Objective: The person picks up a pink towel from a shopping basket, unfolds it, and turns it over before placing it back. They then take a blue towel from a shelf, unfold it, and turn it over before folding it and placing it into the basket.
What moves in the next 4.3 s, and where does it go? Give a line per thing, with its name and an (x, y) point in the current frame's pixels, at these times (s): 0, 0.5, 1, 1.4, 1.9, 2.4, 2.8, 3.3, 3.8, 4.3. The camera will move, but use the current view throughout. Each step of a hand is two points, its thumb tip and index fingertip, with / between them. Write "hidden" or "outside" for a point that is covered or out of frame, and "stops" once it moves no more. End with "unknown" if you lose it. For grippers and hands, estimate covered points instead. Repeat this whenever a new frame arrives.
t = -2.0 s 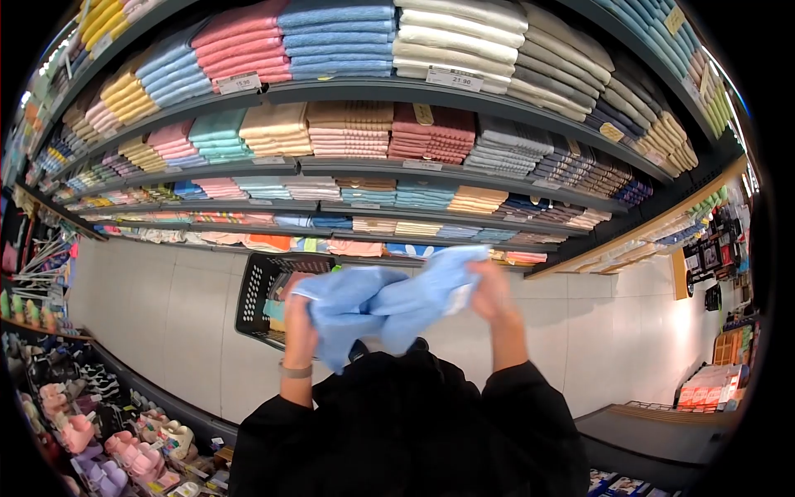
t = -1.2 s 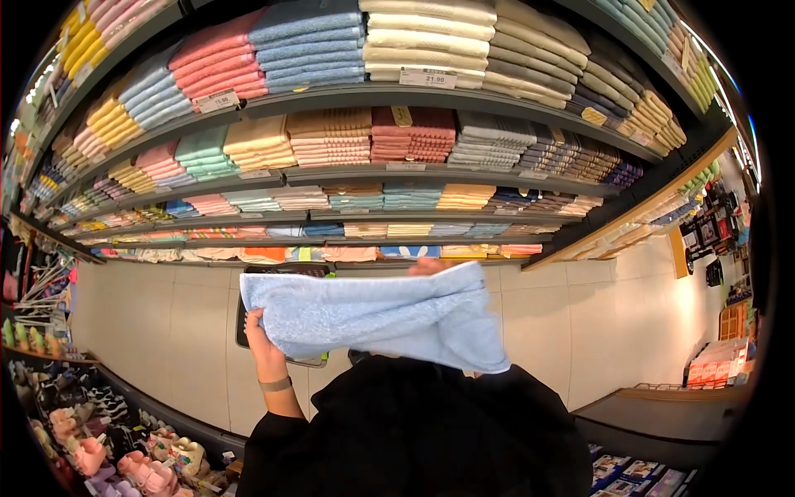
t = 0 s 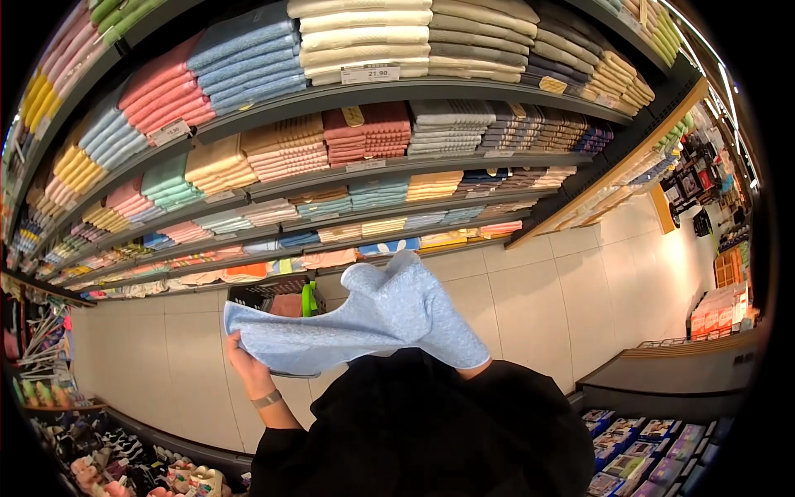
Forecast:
light blue towel: (370, 321) (366, 329) (367, 311) (384, 310) (403, 317) (394, 308) (384, 319) (381, 326) (362, 337) (379, 322)
left hand: (238, 332)/(244, 319) (243, 334)/(248, 319) (239, 337)/(244, 320) (328, 322)/(339, 315) (352, 358)/(352, 337) (364, 338)/(352, 316) (366, 362)/(340, 331) (381, 357)/(365, 325) (347, 352)/(334, 340) (335, 344)/(321, 330)
right hand: (385, 289)/(376, 285) (383, 297)/(373, 295) (408, 277)/(406, 272) (384, 282)/(386, 276) (434, 259)/(428, 255) (422, 252)/(418, 253) (407, 258)/(404, 264) (390, 286)/(386, 305) (359, 315)/(357, 326) (436, 261)/(415, 261)

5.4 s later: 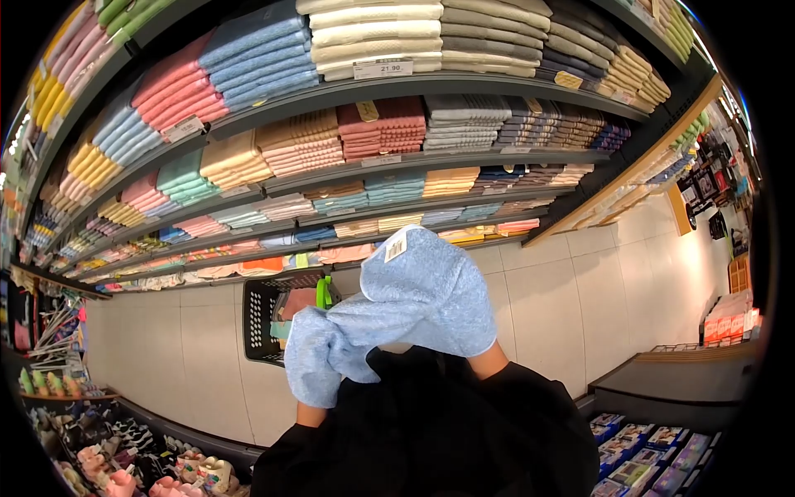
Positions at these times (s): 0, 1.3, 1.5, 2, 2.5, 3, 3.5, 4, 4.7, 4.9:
light blue towel: (395, 311) (397, 320) (398, 317) (378, 317) (366, 323) (382, 302) (382, 291) (386, 325) (369, 313) (375, 307)
left hand: (342, 339)/(333, 337) (346, 340)/(337, 333) (348, 340)/(336, 331) (345, 340)/(327, 322) (347, 337)/(334, 319) (347, 338)/(327, 311) (349, 331)/(334, 299) (381, 331)/(376, 302) (328, 310)/(317, 308) (337, 307)/(327, 293)
right hand: (422, 299)/(439, 257) (437, 277)/(442, 273) (432, 276)/(442, 269) (404, 308)/(411, 288) (379, 310)/(381, 278) (438, 267)/(444, 258) (450, 259)/(462, 247) (385, 307)/(381, 285) (394, 311)/(400, 290) (378, 313)/(382, 292)

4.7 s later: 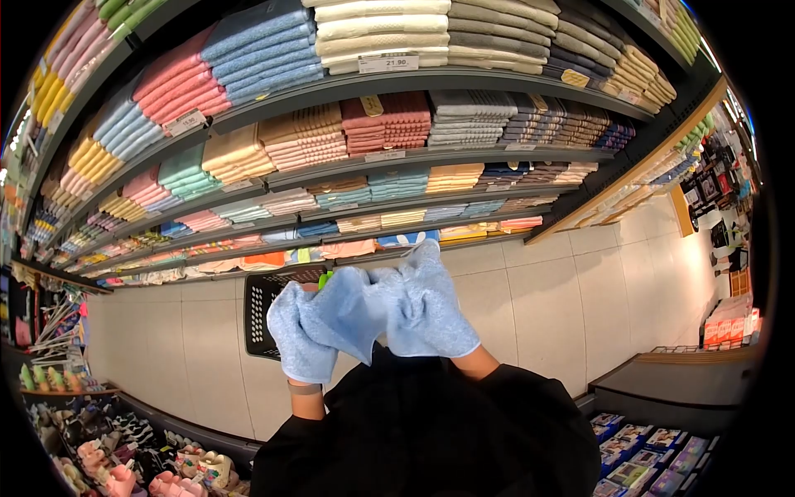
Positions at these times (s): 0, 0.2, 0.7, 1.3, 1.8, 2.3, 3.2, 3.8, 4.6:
light blue towel: (373, 311) (379, 304) (400, 311) (402, 318) (405, 317) (407, 316) (402, 313) (405, 344) (319, 327)
left hand: (331, 307)/(320, 305) (339, 304)/(330, 289) (383, 329)/(374, 299) (382, 334)/(377, 311) (366, 325)/(369, 312) (354, 316)/(364, 308) (319, 315)/(329, 308) (364, 333)/(377, 323) (279, 339)/(287, 325)
right hand: (398, 308)/(404, 287) (381, 311)/(386, 289) (374, 316)/(379, 294) (381, 323)/(388, 302) (391, 300)/(402, 280) (399, 295)/(406, 275) (414, 312)/(414, 289) (376, 353)/(370, 332) (361, 289)/(343, 297)

